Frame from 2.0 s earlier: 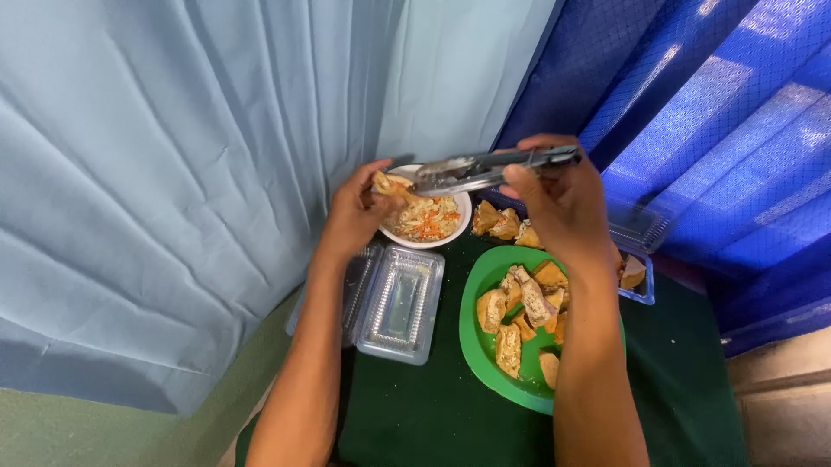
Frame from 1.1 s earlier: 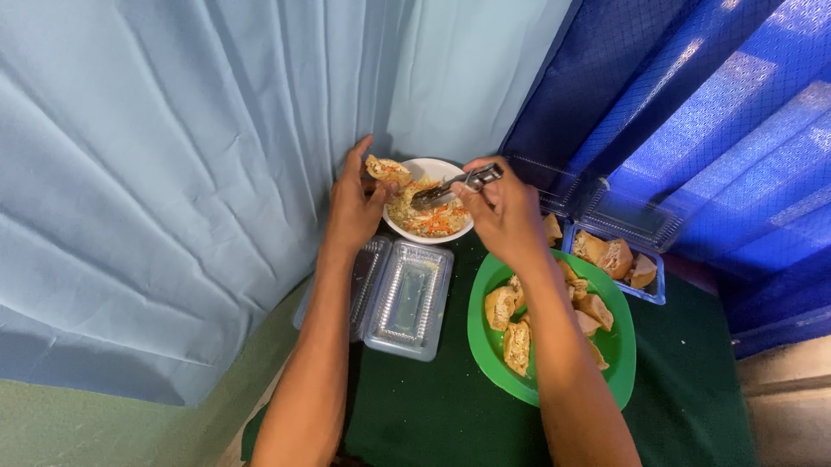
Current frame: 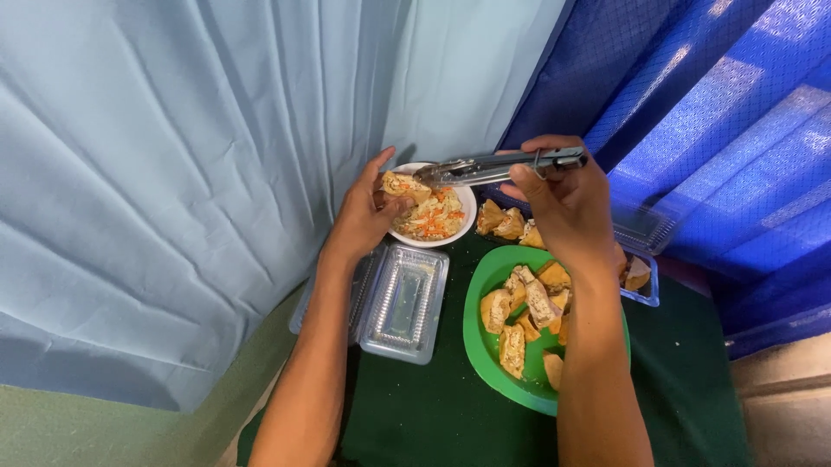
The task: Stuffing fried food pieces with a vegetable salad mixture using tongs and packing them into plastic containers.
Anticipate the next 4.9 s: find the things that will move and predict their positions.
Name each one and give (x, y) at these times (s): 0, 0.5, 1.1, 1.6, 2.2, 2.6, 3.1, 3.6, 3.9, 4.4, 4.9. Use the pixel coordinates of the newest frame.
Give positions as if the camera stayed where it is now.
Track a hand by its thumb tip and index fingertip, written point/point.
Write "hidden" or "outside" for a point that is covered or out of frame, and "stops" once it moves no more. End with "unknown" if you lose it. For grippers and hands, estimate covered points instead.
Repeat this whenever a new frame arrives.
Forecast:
metal tongs: (500, 167) (487, 173) (503, 166) (491, 172) (482, 170) (452, 190) (482, 171) (457, 182) (502, 162) (487, 163) (502, 158)
fried tofu piece: (404, 188) (406, 191) (404, 190) (402, 187) (381, 175) (374, 167) (378, 173) (383, 175) (392, 184) (398, 186) (389, 181)
left hand: (409, 202)/(391, 147) (420, 210)/(401, 157) (415, 204)/(403, 157) (418, 208)/(400, 148) (406, 186)/(376, 148) (391, 172)/(356, 135) (390, 181)/(358, 139) (393, 183)/(361, 140) (398, 194)/(369, 146) (408, 201)/(379, 145) (397, 195)/(366, 143)
right hand: (517, 164)/(528, 148) (504, 175)/(512, 156) (523, 168)/(528, 149) (509, 175)/(517, 154) (488, 164)/(506, 151) (445, 195)/(451, 176) (477, 168)/(497, 156) (459, 183)/(466, 171) (512, 157)/(524, 147) (509, 158)/(518, 146) (518, 153)/(529, 143)

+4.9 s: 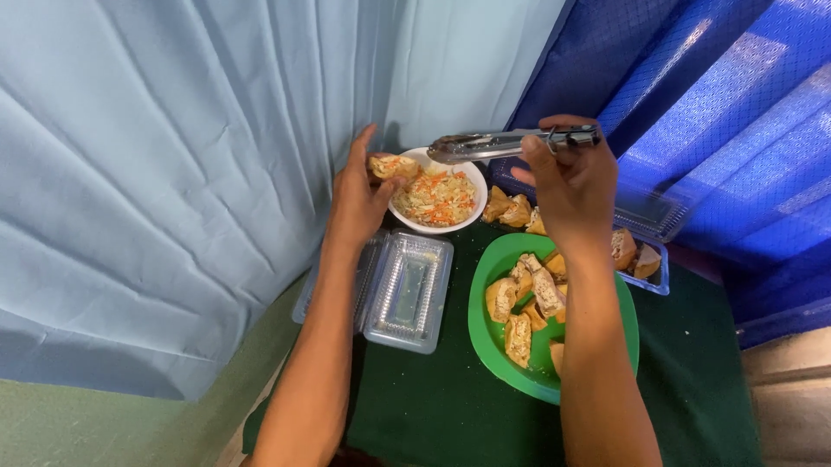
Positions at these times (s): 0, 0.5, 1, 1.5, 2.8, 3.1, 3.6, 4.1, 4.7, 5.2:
metal tongs: (513, 143) (455, 178) (513, 153) (512, 145) (512, 145) (516, 144) (504, 148) (490, 157) (484, 159) (514, 142)
fried tofu piece: (393, 167) (387, 164) (392, 168) (406, 173) (412, 170) (407, 168) (402, 155) (405, 160) (404, 163) (413, 164)
left hand: (401, 181)/(370, 127) (395, 175)/(366, 124) (396, 180)/(370, 127) (410, 189)/(386, 128) (418, 183)/(393, 136) (409, 170)/(402, 146) (399, 162)/(383, 137) (410, 174)/(390, 147) (407, 188)/(403, 154) (394, 178)/(409, 148)
right hand: (530, 137)/(542, 127) (454, 178)/(464, 164) (528, 143)/(537, 136) (536, 141)/(545, 126) (536, 144)/(547, 127) (535, 140)/(549, 126) (523, 142)/(532, 132) (500, 151)/(513, 141) (496, 152)/(511, 141) (527, 137)/(543, 124)

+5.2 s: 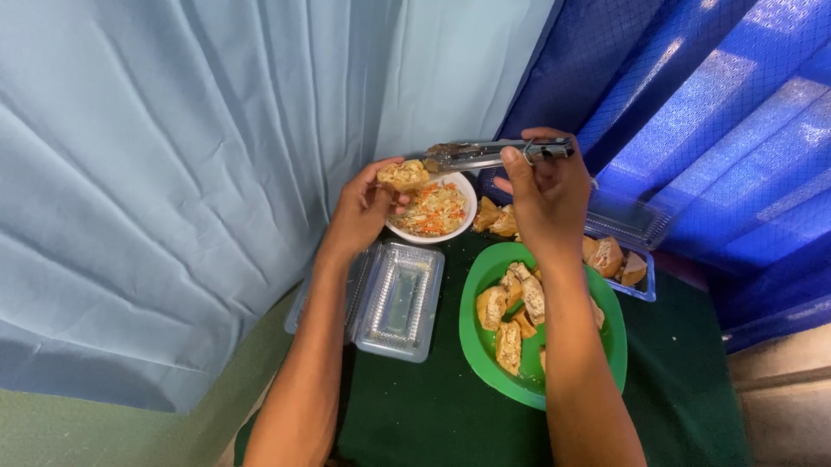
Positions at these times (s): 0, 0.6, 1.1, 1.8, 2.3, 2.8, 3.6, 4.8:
metal tongs: (497, 154) (477, 164) (461, 176) (461, 179) (497, 155) (497, 155) (474, 163) (454, 183)
fried tofu piece: (404, 175) (393, 172) (383, 169) (388, 177) (400, 177) (401, 179) (394, 185) (385, 172)
left hand: (385, 189)/(400, 160) (400, 183)/(397, 166) (388, 170)/(376, 165) (388, 188)/(376, 168) (400, 195)/(385, 169) (403, 195)/(390, 166) (407, 200)/(397, 170) (391, 181)/(374, 160)
right hand: (509, 150)/(525, 137) (484, 158)/(501, 147) (457, 175)/(472, 160) (463, 174)/(479, 166) (524, 146)/(532, 137) (524, 150)/(533, 137) (489, 163)/(500, 148) (456, 180)/(465, 170)

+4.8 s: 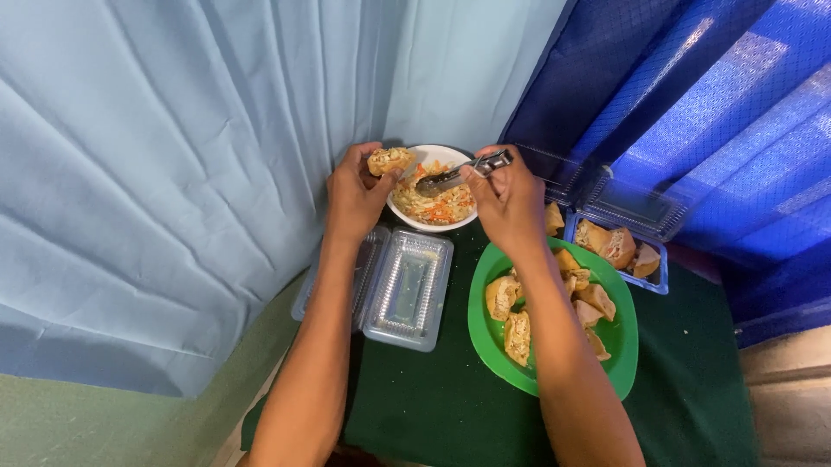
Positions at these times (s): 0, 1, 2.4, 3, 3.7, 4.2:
metal tongs: (464, 173) (492, 150) (470, 168) (506, 155) (506, 143) (484, 153)
fried tofu piece: (391, 161) (403, 170) (389, 162) (396, 168) (407, 169) (404, 174)
left hand: (397, 169)/(380, 148) (411, 180)/(394, 154) (391, 172)/(375, 145) (396, 179)/(384, 151) (412, 183)/(400, 150) (414, 185)/(403, 150)
right hand: (465, 169)/(475, 159) (510, 144)/(522, 133) (479, 160)/(495, 151) (525, 147)/(535, 139) (536, 136)/(542, 126) (504, 148)/(515, 134)

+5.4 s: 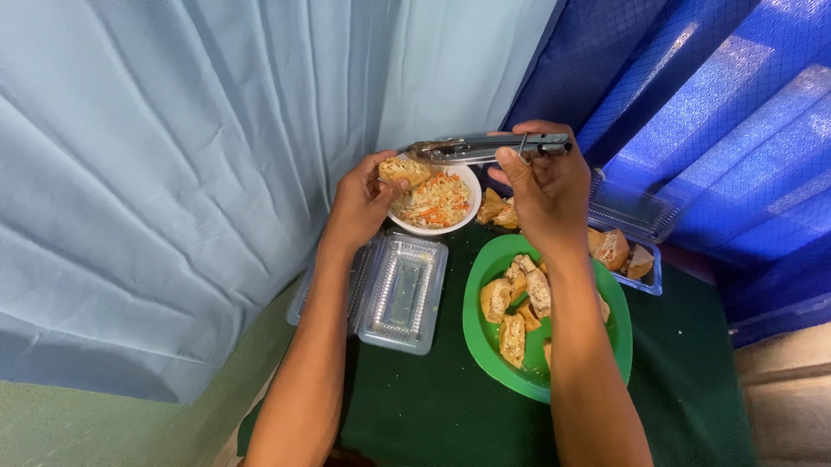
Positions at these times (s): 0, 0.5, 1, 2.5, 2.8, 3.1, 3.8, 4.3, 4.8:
metal tongs: (490, 148) (469, 161) (486, 146) (506, 145) (481, 147) (488, 144) (456, 176) (477, 167) (491, 150)
fried tofu piece: (404, 171) (394, 177) (399, 167) (390, 168) (394, 173) (397, 171) (385, 164) (386, 165) (395, 173)
right hand: (504, 148)/(517, 133) (479, 164)/(491, 145) (501, 146)/(518, 131) (535, 136)/(541, 129) (508, 139)/(517, 131) (521, 137)/(528, 128) (458, 175)/(470, 158) (487, 159)/(503, 153) (517, 144)/(524, 133)

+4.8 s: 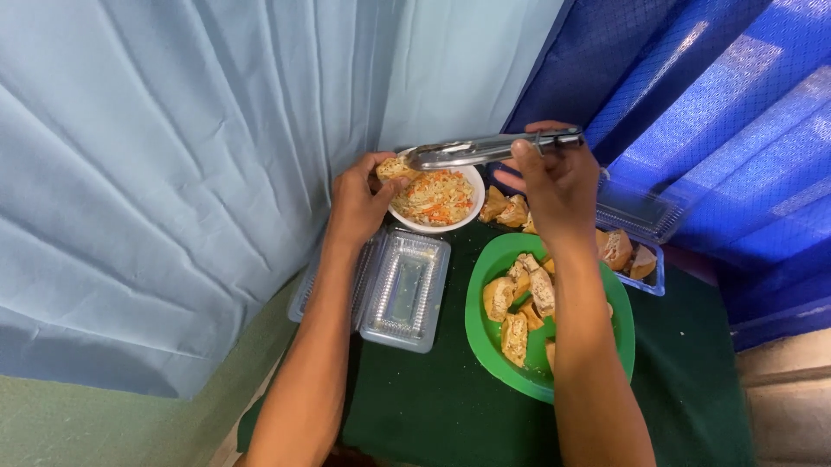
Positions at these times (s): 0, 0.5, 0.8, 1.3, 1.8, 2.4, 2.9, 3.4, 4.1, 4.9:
metal tongs: (493, 148) (489, 150) (487, 152) (485, 154) (508, 141) (449, 176) (504, 149) (497, 148) (512, 194) (499, 213)
left hand: (404, 182)/(394, 160) (406, 183)/(397, 160) (411, 183)/(400, 154) (412, 187)/(403, 159) (402, 174)/(391, 156) (398, 166)/(384, 154) (398, 173)/(382, 160) (409, 181)/(396, 158) (401, 187)/(391, 163) (372, 176)/(389, 154)
right hand: (520, 142)/(527, 131) (515, 145)/(524, 132) (511, 149)/(519, 135) (497, 153)/(508, 136) (528, 137)/(542, 126) (451, 175)/(461, 163) (525, 139)/(537, 133) (522, 139)/(533, 130) (535, 198)/(553, 185) (508, 230)/(537, 215)

